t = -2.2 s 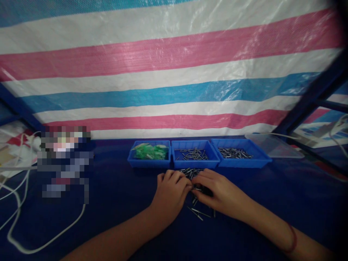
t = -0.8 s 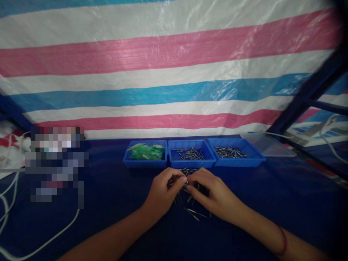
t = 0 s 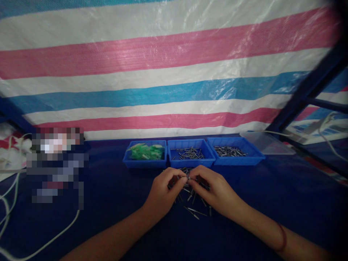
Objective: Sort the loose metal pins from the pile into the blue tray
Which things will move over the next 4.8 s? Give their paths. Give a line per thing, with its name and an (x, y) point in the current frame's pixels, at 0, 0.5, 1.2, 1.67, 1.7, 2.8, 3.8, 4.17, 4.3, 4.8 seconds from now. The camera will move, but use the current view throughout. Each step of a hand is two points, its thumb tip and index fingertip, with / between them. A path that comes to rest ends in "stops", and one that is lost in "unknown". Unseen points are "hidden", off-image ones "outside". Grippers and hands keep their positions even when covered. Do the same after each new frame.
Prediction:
thin metal pin: hidden hidden hidden hidden hidden (190, 179) (188, 177) (189, 179) (204, 155) hidden
left hand: (184, 180)/(187, 180) (186, 181)/(188, 180) (191, 192)/(192, 192) (190, 187)/(191, 187) (189, 186)/(191, 187) (190, 185)/(193, 184) (186, 180)/(186, 180) (190, 186)/(188, 179) (196, 194)/(192, 178) (189, 194)/(192, 193)
right hand: (192, 181)/(189, 182) (199, 179)/(195, 179) (208, 162)/(204, 159) (187, 193)/(187, 194) (187, 192)/(186, 194) (194, 178)/(195, 181) (195, 179)/(193, 181) (196, 179)/(192, 181) (210, 161)/(207, 161) (216, 153)/(216, 151)

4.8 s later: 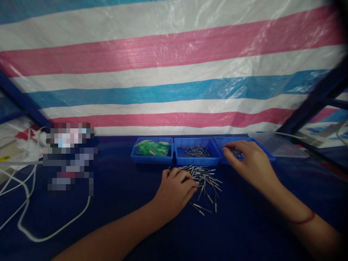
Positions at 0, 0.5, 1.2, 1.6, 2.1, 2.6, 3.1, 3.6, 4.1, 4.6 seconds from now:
thin metal pin: hidden hidden (196, 177) (198, 176) (198, 174) (196, 171) (231, 140) hidden hidden hidden
left hand: (196, 190)/(198, 189) (194, 187)/(194, 186) (194, 180)/(196, 180) (197, 181)/(199, 184) (196, 179)/(196, 179) (192, 174)/(193, 174) (195, 183)/(195, 177) (194, 182)/(195, 179) (194, 177)/(196, 176) (196, 180)/(200, 181)
right hand: (224, 151)/(224, 149) (202, 176)/(198, 179) (202, 179)/(200, 180) (204, 175)/(203, 177) (205, 174)/(203, 177) (205, 173)/(203, 175) (236, 145)/(235, 146) (211, 165)/(208, 163) (201, 180)/(196, 180) (201, 178)/(199, 178)

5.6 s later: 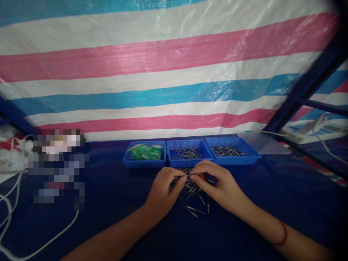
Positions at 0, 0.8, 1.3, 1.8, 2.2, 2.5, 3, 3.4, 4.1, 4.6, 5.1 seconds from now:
thin metal pin: (188, 176) (219, 144) hidden hidden hidden hidden hidden hidden hidden hidden hidden
thin metal pin: hidden hidden hidden (187, 179) (186, 177) (185, 178) (186, 179) (187, 178) (209, 148) hidden hidden
left hand: (184, 180)/(186, 179) (186, 190)/(188, 185) (186, 184)/(187, 182) (186, 183)/(189, 181) (181, 177)/(183, 178) (184, 178)/(185, 180) (184, 179)/(187, 181) (184, 178)/(188, 178) (185, 185)/(188, 175) (185, 189)/(186, 189) (183, 180)/(184, 182)
right hand: (193, 178)/(191, 177) (223, 146)/(223, 144) (197, 182)/(189, 177) (191, 180)/(188, 181) (190, 179)/(187, 180) (187, 183)/(184, 188) (186, 184)/(185, 190) (188, 183)/(188, 185) (214, 152)/(213, 151) (205, 161)/(203, 160) (188, 190)/(182, 185)

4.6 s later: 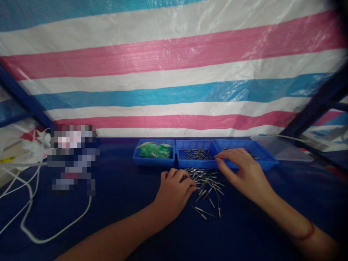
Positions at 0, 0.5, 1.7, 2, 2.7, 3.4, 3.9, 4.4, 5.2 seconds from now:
thin metal pin: hidden hidden (200, 178) (200, 176) (224, 147) hidden hidden hidden hidden
left hand: (196, 188)/(196, 188) (195, 180)/(196, 181) (198, 183)/(199, 183) (197, 181)/(196, 182) (199, 192)/(198, 180) (193, 183)/(194, 183) (189, 176)/(192, 178) (196, 183)/(198, 184) (195, 180)/(197, 180)
right hand: (218, 161)/(216, 161) (199, 189)/(194, 184) (204, 176)/(204, 180) (204, 177)/(201, 178) (230, 153)/(228, 152) (212, 171)/(210, 168) (203, 179)/(200, 182) (202, 178)/(204, 182) (204, 177)/(202, 178)

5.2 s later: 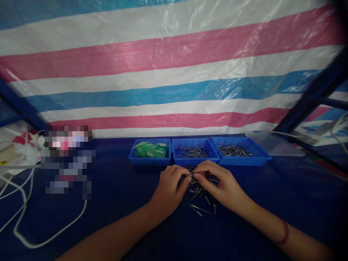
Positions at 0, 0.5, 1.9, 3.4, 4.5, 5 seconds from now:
thin metal pin: (192, 174) (214, 146) hidden hidden hidden hidden
thin metal pin: hidden hidden hidden (190, 177) (225, 144) hidden
left hand: (190, 179)/(191, 179) (190, 184)/(191, 175) (188, 183)/(188, 183) (189, 177)/(189, 178) (196, 192)/(193, 178) (188, 187)/(189, 188)
right hand: (198, 175)/(195, 176) (219, 151)/(218, 152) (196, 176)/(194, 176) (191, 182)/(189, 184) (228, 146)/(228, 145) (215, 157)/(213, 155)

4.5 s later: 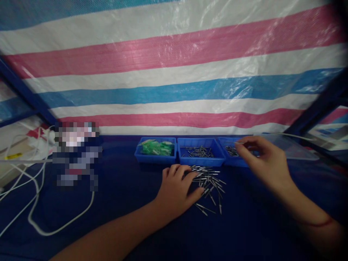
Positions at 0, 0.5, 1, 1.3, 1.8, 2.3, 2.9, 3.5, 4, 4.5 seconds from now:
left hand: (203, 190)/(200, 177) (195, 186)/(196, 187) (198, 182)/(198, 180) (199, 182)/(200, 183) (200, 183)/(200, 181) (197, 178)/(196, 177) (197, 187)/(200, 183) (196, 178)/(197, 180) (196, 178)/(198, 175) (196, 176)/(198, 176)
right hand: (237, 146)/(237, 144) (223, 157)/(221, 154) (202, 180)/(201, 181) (204, 178)/(206, 180) (204, 179)/(204, 181) (205, 180)/(201, 182) (239, 148)/(240, 148) (204, 177)/(202, 174) (205, 176)/(202, 176) (204, 177)/(203, 180)

